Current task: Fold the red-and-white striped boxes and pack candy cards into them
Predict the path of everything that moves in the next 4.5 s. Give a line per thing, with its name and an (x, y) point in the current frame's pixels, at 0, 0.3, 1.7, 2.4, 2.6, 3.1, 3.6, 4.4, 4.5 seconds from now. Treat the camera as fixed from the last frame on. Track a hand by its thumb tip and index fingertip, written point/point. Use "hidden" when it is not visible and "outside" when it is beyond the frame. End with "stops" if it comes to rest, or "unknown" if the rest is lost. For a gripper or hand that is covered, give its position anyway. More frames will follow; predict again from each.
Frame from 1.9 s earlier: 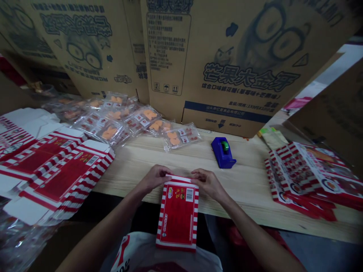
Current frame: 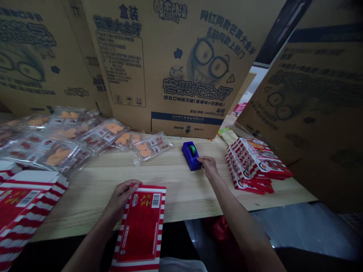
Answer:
red-and-white striped box: (141, 227) (142, 225) (125, 184) (121, 190) (125, 193) (133, 198) (146, 215) (146, 245) (146, 245)
candy card in clear wrapper: (151, 147) (151, 147) (149, 146) (173, 178) (170, 185) (167, 185) hidden hidden hidden
left hand: (141, 184)/(141, 184) (144, 182)/(144, 184) (100, 202)/(91, 193) (127, 205)/(123, 174) (132, 209)/(132, 176) (140, 215)/(138, 182) (141, 202)/(133, 182) (137, 208)/(130, 211) (136, 208)/(131, 202)
right hand: (197, 156)/(198, 159) (202, 163)/(202, 166) (141, 140)/(139, 142) (169, 159)/(161, 156) (158, 174)/(151, 175) (171, 179)/(172, 173) (162, 194)/(170, 188) (162, 203)/(166, 197) (160, 203)/(162, 198)

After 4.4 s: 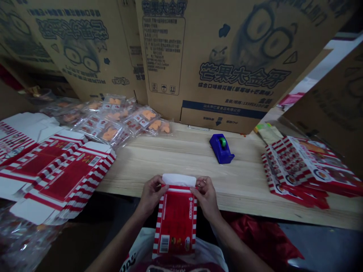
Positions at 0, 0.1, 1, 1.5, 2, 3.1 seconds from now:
red-and-white striped box: (176, 217) (176, 217) (176, 218) (178, 217) (180, 214) (186, 224)
left hand: (169, 185)/(163, 187) (168, 185)/(164, 180) (172, 185)/(172, 186) (174, 185)/(171, 190) (176, 185)/(172, 187) (187, 190)/(185, 188)
right hand: (191, 187)/(194, 183) (189, 187)/(190, 183) (192, 187)/(189, 188) (230, 157)/(229, 157) (233, 153)/(232, 156) (191, 196)/(197, 192)

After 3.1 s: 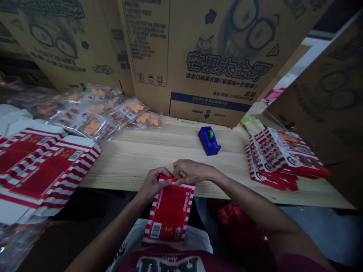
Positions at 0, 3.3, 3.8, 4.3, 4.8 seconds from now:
red-and-white striped box: (170, 211) (313, 148) stops
red-and-white striped box: (50, 174) (159, 169) (174, 179) (174, 178) (174, 190)
left hand: (173, 180)/(171, 178) (164, 179)/(153, 155) (172, 178)/(161, 163) (165, 182)/(165, 178) (161, 175)/(155, 160)
right hand: (176, 185)/(182, 182) (271, 174)/(274, 166) (183, 176)/(181, 167) (188, 165)/(186, 164) (183, 173)/(186, 163)

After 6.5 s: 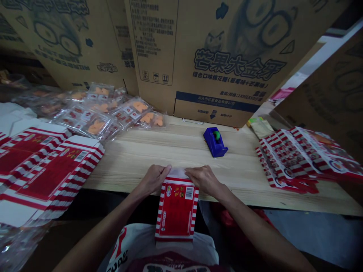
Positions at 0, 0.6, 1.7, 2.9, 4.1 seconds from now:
red-and-white striped box: (178, 207) (178, 206) (185, 214) (180, 210) (171, 197)
left hand: (171, 169)/(164, 183) (171, 175)/(172, 178) (184, 194)/(183, 192) (175, 177)/(175, 175) (169, 162)/(166, 161)
right hand: (186, 174)/(184, 177) (188, 176)/(189, 177) (190, 196)/(187, 195) (197, 172)/(196, 177) (217, 148)/(214, 151)

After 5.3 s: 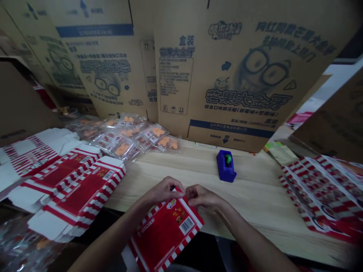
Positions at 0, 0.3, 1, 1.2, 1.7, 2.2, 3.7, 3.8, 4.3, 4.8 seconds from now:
red-and-white striped box: (162, 234) (166, 204) (159, 190) (159, 190) (160, 197) (162, 201) (186, 249) stops
candy card in clear wrapper: (150, 136) (150, 136) (186, 146) (216, 162) (206, 203) (205, 200) hidden hidden hidden hidden
left hand: (185, 197)/(184, 198) (150, 174)/(149, 175) (161, 209)/(166, 176) (162, 210)/(168, 177) (168, 215)/(171, 182) (169, 225)/(174, 186) (180, 209)/(178, 208) (179, 211)/(178, 212) (177, 205)/(175, 207) (178, 207)/(179, 210)
right hand: (188, 208)/(187, 205) (170, 163)/(173, 166) (203, 144)/(204, 146) (225, 146)/(232, 146) (190, 185)/(188, 189) (218, 194)/(220, 187) (200, 212)/(199, 213) (200, 213)/(198, 214) (195, 206)/(198, 208) (199, 211)/(198, 214)

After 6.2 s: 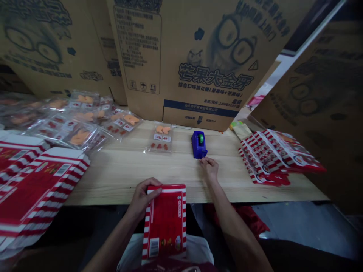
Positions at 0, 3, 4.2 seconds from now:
red-and-white striped box: (165, 222) hidden (287, 145)
red-and-white striped box: (31, 193) (25, 176) (166, 204)
left hand: (162, 190)/(159, 190) (50, 187)/(7, 155) (152, 178)/(154, 166)

